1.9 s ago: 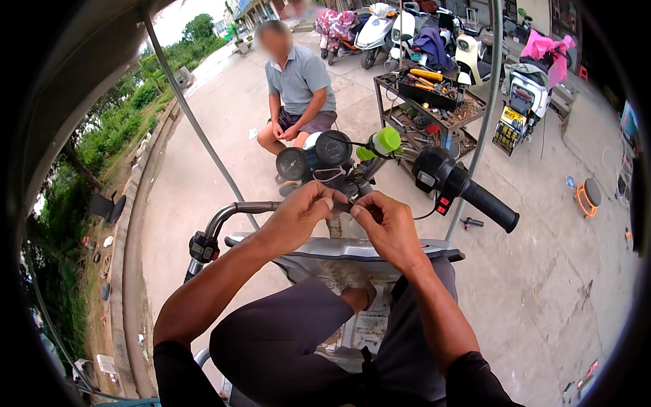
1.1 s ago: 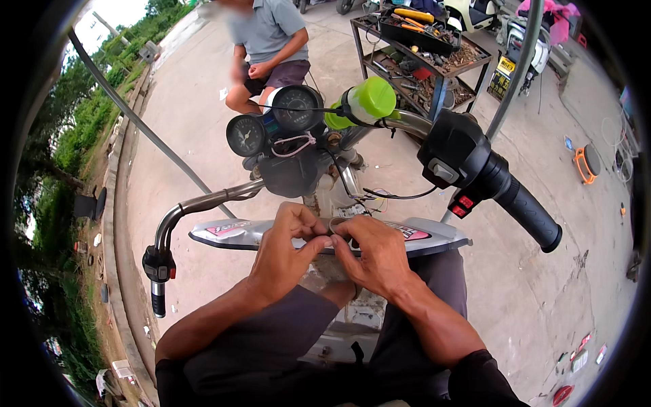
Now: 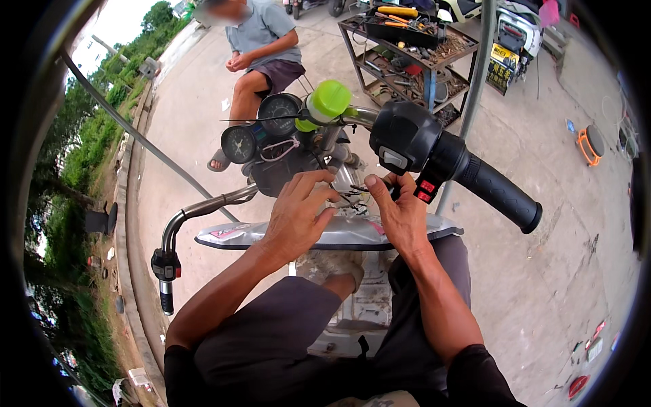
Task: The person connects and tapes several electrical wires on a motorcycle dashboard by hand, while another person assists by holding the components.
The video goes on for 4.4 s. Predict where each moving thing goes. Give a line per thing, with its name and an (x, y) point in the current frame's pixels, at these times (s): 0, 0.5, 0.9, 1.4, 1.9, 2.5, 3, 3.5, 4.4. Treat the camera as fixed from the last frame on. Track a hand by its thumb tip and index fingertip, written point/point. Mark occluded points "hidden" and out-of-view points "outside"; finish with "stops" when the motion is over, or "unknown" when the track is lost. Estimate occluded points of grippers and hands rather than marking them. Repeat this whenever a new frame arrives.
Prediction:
black electrical tape roll: (393, 190) (393, 201) (394, 209) (394, 220) (381, 227) (367, 213) (357, 202) (350, 205) (352, 224)
bundle of electrical wires: (354, 197) (371, 189) (349, 194) (357, 194) (349, 203) (343, 206) (336, 205) (334, 211) (336, 214)
short strip of black tape: hidden hidden (331, 176) (322, 182) (309, 199) (305, 202) stops
left hand: (328, 209)/(332, 197) (348, 205)/(357, 195) (335, 186)/(333, 172) (326, 189)/(320, 174) (329, 203)/(320, 194) (327, 208)/(315, 198) (324, 213)/(312, 199) (323, 215)/(310, 199) (325, 215)/(317, 200)
right hand: (374, 178)/(381, 189) (398, 194)/(401, 179) (366, 227)/(374, 181) (375, 204)/(368, 205) (363, 211)/(355, 213) (354, 213)/(352, 194) (342, 206)/(340, 196) (335, 210)/(334, 205) (333, 209)/(332, 207)

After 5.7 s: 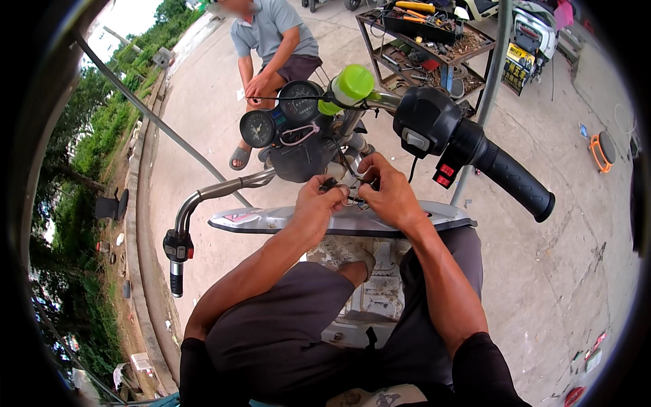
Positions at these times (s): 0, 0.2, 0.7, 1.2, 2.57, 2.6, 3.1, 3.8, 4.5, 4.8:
short strip of black tape: (329, 184) (330, 183) (328, 185) (339, 190) (339, 190) (340, 190) (346, 185) hidden hidden hidden
left hand: (345, 189)/(337, 179) (347, 191)/(337, 179) (345, 190)/(337, 180) (345, 191)/(346, 189) (352, 197)/(348, 174) (352, 197)/(348, 174) (348, 187)/(342, 175) (352, 186)/(349, 186) (347, 193)/(348, 199) (352, 201)/(347, 197)
right hand: (364, 186)/(366, 174) (364, 187)/(363, 176) (362, 192)/(359, 186) (365, 193)/(361, 185) (359, 189)/(359, 184) (359, 188)/(359, 184) (363, 185)/(362, 182) (360, 183)/(360, 177) (359, 186)/(357, 181) (356, 190)/(354, 185)

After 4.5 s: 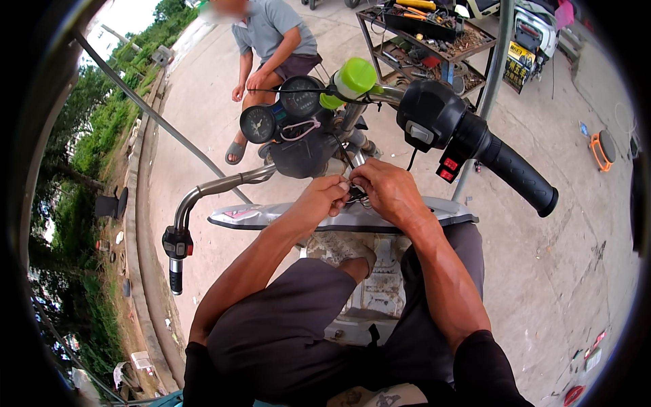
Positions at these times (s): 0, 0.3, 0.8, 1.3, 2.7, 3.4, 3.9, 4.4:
left hand: (349, 188)/(350, 194) (353, 196)/(348, 192) (344, 174)/(346, 184) (340, 179)/(341, 182) (343, 173)/(348, 182) (347, 181)/(345, 182) (350, 182)/(347, 180) (347, 174)/(349, 176)

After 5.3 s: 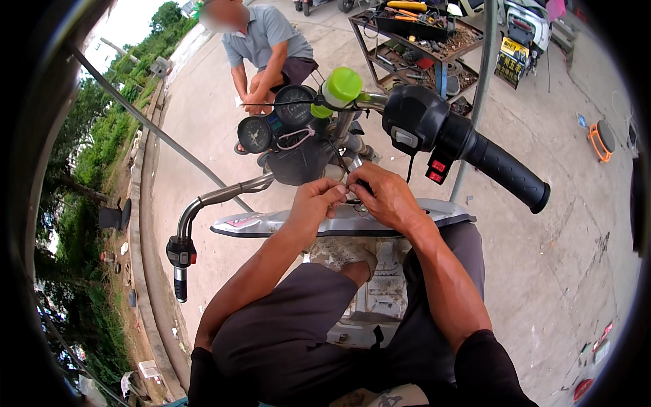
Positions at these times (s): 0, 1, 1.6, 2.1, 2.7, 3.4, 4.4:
black electrical tape roll: (363, 186) (375, 179) (375, 186) (376, 185) (374, 188) (362, 210) (335, 176)
bundle of electrical wires: (350, 193) (352, 188) (352, 194) (358, 196) (355, 198) (337, 164) (337, 164)
left hand: (344, 190)/(346, 189) (343, 187)/(342, 194) (343, 189)/(340, 189) (352, 199)/(351, 197) (342, 197)/(346, 199) (357, 217)/(363, 197) (331, 201)/(321, 184)
right hand: (356, 188)/(356, 181) (358, 180)/(357, 170) (356, 188)/(355, 188) (359, 187)/(358, 187) (357, 191)/(361, 187) (376, 159)/(347, 175) (331, 206)/(337, 192)

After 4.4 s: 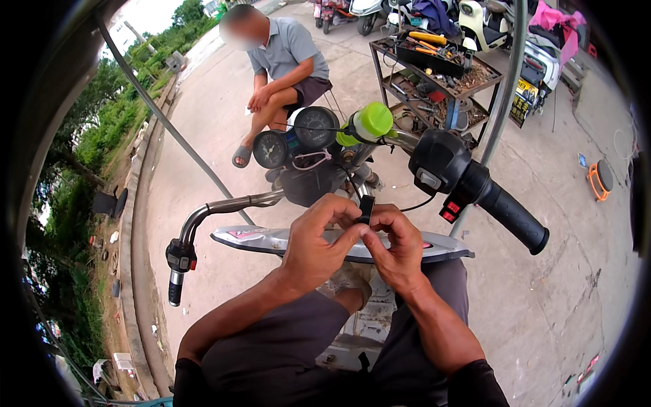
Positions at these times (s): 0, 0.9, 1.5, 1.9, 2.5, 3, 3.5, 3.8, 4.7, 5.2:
black electrical tape roll: (366, 208) (374, 203) (363, 211) (352, 215) (356, 209) (362, 206) (364, 215) hidden hidden (378, 232)
bundle of electrical wires: (356, 191) (356, 191) hidden hidden hidden hidden hidden hidden (375, 215) (360, 221)
left hand: (361, 231)/(355, 215) (363, 226)/(362, 211) (341, 223)/(345, 214) (340, 232)/(334, 225) (345, 226)/(343, 216) (341, 230)/(340, 223) (351, 230)/(336, 216) (349, 228)/(349, 218) (336, 208)/(337, 207) (345, 219)/(341, 213)
right hand: (358, 234)/(366, 222) (366, 228)/(379, 221) (356, 231)/(364, 224) (351, 235)/(356, 227) (360, 229)/(363, 221) (362, 221)/(366, 212) (361, 224)/(364, 216) (360, 227)/(362, 220) (387, 214)/(389, 197) (370, 216)/(362, 215)

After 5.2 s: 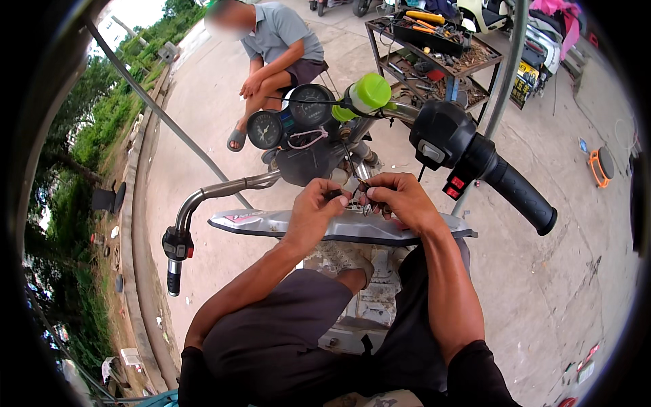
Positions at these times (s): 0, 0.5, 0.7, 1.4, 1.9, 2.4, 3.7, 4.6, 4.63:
black electrical tape roll: (380, 210) (384, 209) (383, 208) hidden hidden (377, 188) (360, 202) (370, 193) (370, 193)
bundle of electrical wires: (361, 198) (362, 198) (362, 197) (355, 196) (354, 198) (356, 198) (342, 200) (357, 203) (357, 203)
short strip of black tape: (333, 194) (330, 194) (328, 189) (331, 192) (334, 191) (333, 192) (316, 189) hidden hidden
left hand: (345, 196)/(340, 190) (347, 198)/(340, 187) (342, 192)/(335, 182) (348, 200)/(338, 188) (347, 199)/(340, 187) (348, 200)/(340, 187) (333, 200)/(322, 185) (338, 192)/(342, 190) (338, 192)/(343, 191)
right hand: (371, 193)/(363, 192) (371, 192)/(362, 190) (370, 193)/(363, 189) (357, 196)/(356, 181) (356, 200)/(352, 172) (358, 195)/(353, 168) (355, 199)/(346, 189) (361, 194)/(360, 187) (361, 194)/(360, 187)

